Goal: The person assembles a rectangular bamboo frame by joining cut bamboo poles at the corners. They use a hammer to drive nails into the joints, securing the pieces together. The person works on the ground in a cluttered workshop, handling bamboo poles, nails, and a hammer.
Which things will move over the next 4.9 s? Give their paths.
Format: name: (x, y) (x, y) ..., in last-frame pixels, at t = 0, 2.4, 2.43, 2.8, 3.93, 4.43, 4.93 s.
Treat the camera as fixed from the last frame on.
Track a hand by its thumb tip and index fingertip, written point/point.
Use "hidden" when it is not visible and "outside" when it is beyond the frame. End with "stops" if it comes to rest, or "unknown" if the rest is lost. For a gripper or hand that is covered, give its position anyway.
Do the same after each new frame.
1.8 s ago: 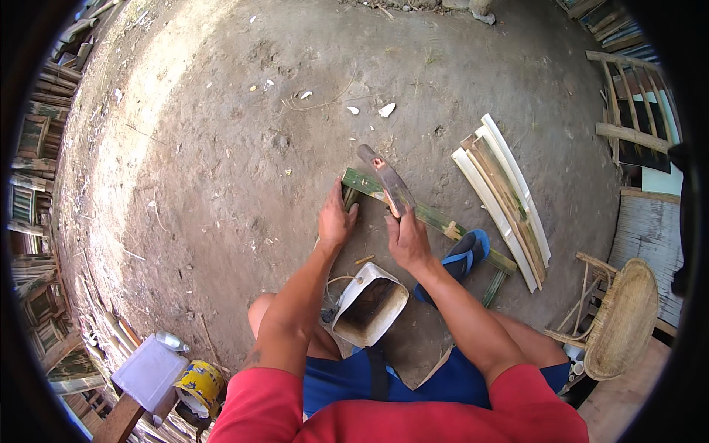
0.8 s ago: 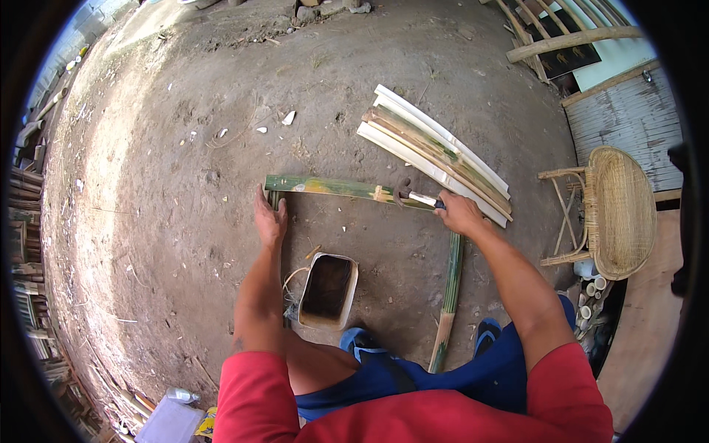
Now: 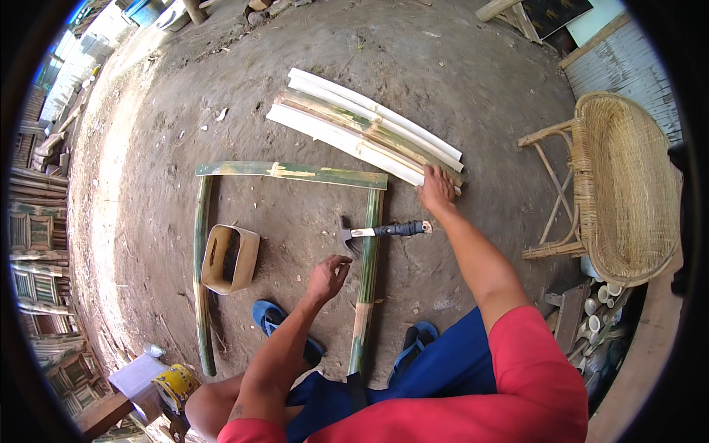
claw hammer: (379, 231) (367, 226) (367, 224) (396, 207) (383, 359) stops
green and tan bamboo slat: (371, 130) (259, 273) (259, 280) (271, 325) (281, 341) stops
white plastic nail container: (230, 259) (230, 259) (230, 259) (230, 259) (230, 259) (281, 298) (277, 297)
left hand: (346, 265)/(347, 260) (253, 318)/(235, 302) (251, 323)/(235, 308) (249, 342)/(249, 330) (248, 303)/(239, 290) (274, 306)/(270, 297) (275, 308)/(274, 302)
right hand: (419, 188)/(426, 171) (375, 227)/(373, 220) (375, 226)/(373, 219) (384, 214)/(391, 210) (374, 351)/(376, 350) (371, 354)/(374, 352) (367, 352)/(369, 353)

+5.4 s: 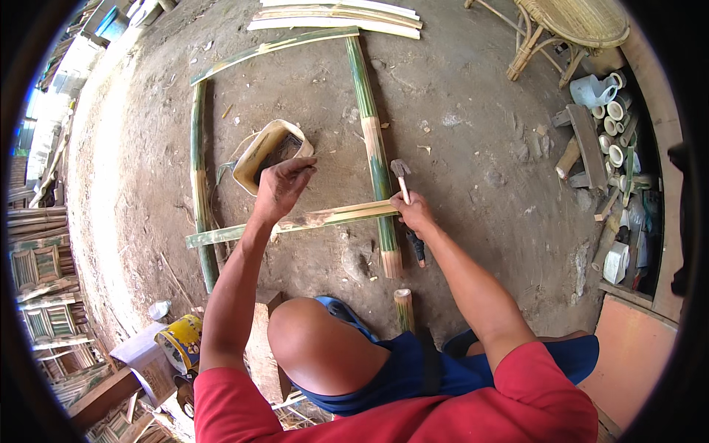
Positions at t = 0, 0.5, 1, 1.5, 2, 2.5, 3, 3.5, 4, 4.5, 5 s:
claw hammer: (407, 202) (412, 204) (410, 224) (424, 224) (420, 217) (417, 210) (434, 234) (413, 209) (413, 223) stops
left hand: (309, 175)/(313, 165) (373, 205)/(375, 200) (370, 211)/(371, 201) (369, 212)/(370, 200) (372, 200)/(373, 194) (379, 203)/(379, 198) (379, 205)/(378, 199) (381, 209)/(380, 199) (377, 219)/(378, 198) stops
right hand: (391, 200)/(394, 200) (398, 201)/(404, 199) (413, 241)/(417, 227) (417, 241)/(417, 224) (420, 232)/(427, 230) (419, 238)/(419, 224) (412, 239)/(421, 230) (414, 225)/(418, 223) (390, 230)/(407, 225) (390, 231)/(406, 223) (400, 225)/(413, 222)

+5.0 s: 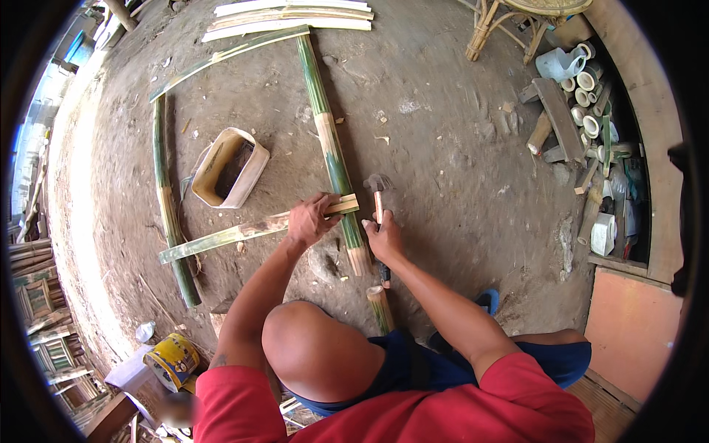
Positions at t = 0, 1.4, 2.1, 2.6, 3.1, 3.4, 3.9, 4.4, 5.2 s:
claw hammer: (379, 213) (395, 232) (369, 206) (363, 215) (381, 222) (391, 226) (382, 221) (387, 219) (394, 215)
left hand: (340, 217)/(338, 197) (342, 218)/(336, 199) (343, 218)/(333, 200) (233, 176)/(231, 171) (226, 158)/(221, 159) (324, 203)/(327, 199) (338, 212)/(337, 206) (339, 214)/(338, 208) (334, 195)/(336, 190)
right hand: (364, 220)/(379, 216) (373, 234)/(379, 225) (375, 229)/(383, 223) (364, 233)/(373, 232) (379, 236)/(388, 236) (389, 239)/(398, 244) (387, 238)/(391, 239) (378, 240)/(385, 235) (395, 232)/(403, 233)

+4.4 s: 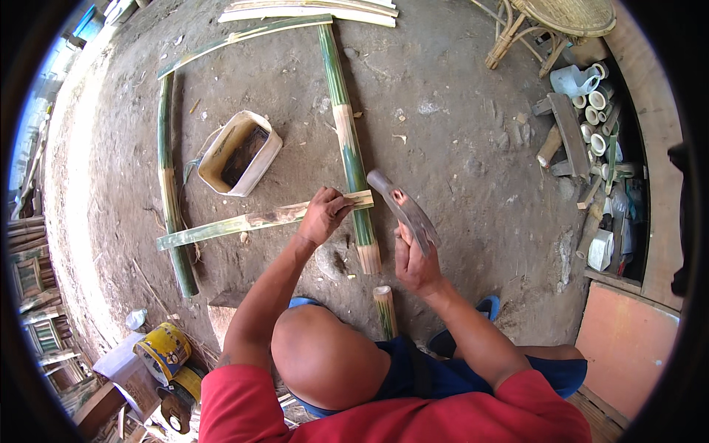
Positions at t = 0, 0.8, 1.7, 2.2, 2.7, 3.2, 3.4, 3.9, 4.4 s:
claw hammer: (404, 219) (410, 216) (398, 206) (391, 215) (410, 196) (393, 219) (394, 215) (383, 197) (307, 174)
white plastic nail container: (239, 154) (239, 154) (239, 154) (239, 154) (239, 154) (239, 154) (239, 154) (239, 154) (260, 148)
left hand: (351, 210)/(351, 204) (348, 190)/(350, 185) (359, 203)/(358, 194) (346, 217)/(341, 199) (349, 216)/(343, 199) (350, 215)/(343, 197) (351, 213)/(343, 196) (353, 213)/(349, 190) (256, 162)/(258, 167)
right hand: (394, 240)/(401, 235) (410, 233)/(417, 235) (397, 236)/(407, 227) (395, 233)/(400, 220) (403, 228)/(411, 221) (400, 235)/(408, 231) (397, 228)/(405, 225) (385, 215)/(395, 214) (307, 193)/(322, 193)

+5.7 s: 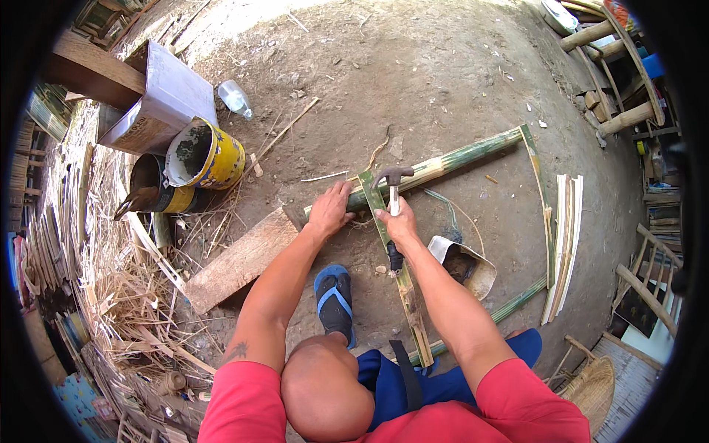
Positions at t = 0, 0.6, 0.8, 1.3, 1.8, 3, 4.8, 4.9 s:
claw hammer: (394, 208) (398, 211) (398, 212) (398, 213) (401, 210) (394, 228) (391, 201) (395, 195)
green and tan bamboo slat: (400, 271) (399, 269) (399, 270) (401, 273) (401, 274) (388, 243) (399, 280) (398, 281)
left hand: (352, 215)/(350, 183) (347, 205)/(352, 174) (341, 184)/(342, 166) (353, 184)/(354, 178) (359, 186)/(361, 182) (357, 182)/(359, 181) (368, 190)/(369, 178) (370, 198)/(368, 169)
right hand: (375, 212)/(388, 210) (380, 213)/(392, 215) (380, 212)/(392, 215) (380, 212)/(393, 213) (388, 210)/(401, 207) (390, 246)/(400, 245) (385, 225)/(394, 218) (378, 219)/(392, 210)

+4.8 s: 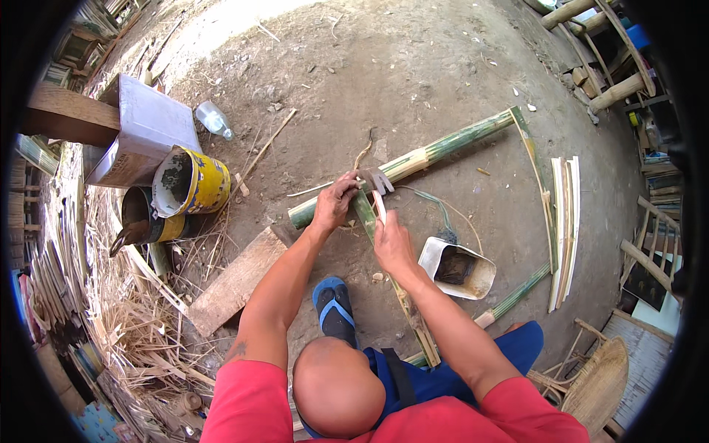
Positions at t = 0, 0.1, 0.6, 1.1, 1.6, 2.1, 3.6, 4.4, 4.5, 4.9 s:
claw hammer: (379, 204) (383, 197) (390, 205) (391, 205) (390, 205) (390, 205) (378, 208) (383, 206) (390, 201) (391, 239)
green and tan bamboo slat: (395, 282) (395, 284) (372, 214) (373, 217) (374, 219) (374, 220) (377, 240) stops
left hand: (355, 194)/(355, 182) (359, 202)/(353, 173) (360, 205)/(345, 176) (361, 209)/(344, 180) (361, 210)/(348, 179) (361, 213)/(346, 179) (361, 212)/(345, 179) (362, 210)/(344, 178) (362, 212)/(345, 179) (384, 188)/(378, 168)
right hand: (375, 229)/(384, 221) (369, 223)/(382, 213) (369, 217)/(385, 209) (368, 220)/(384, 213) (368, 221)/(384, 214) (369, 221)/(384, 212) (375, 237)/(383, 226) (376, 223)/(385, 224) (376, 220)/(382, 221) (387, 246)/(390, 251)

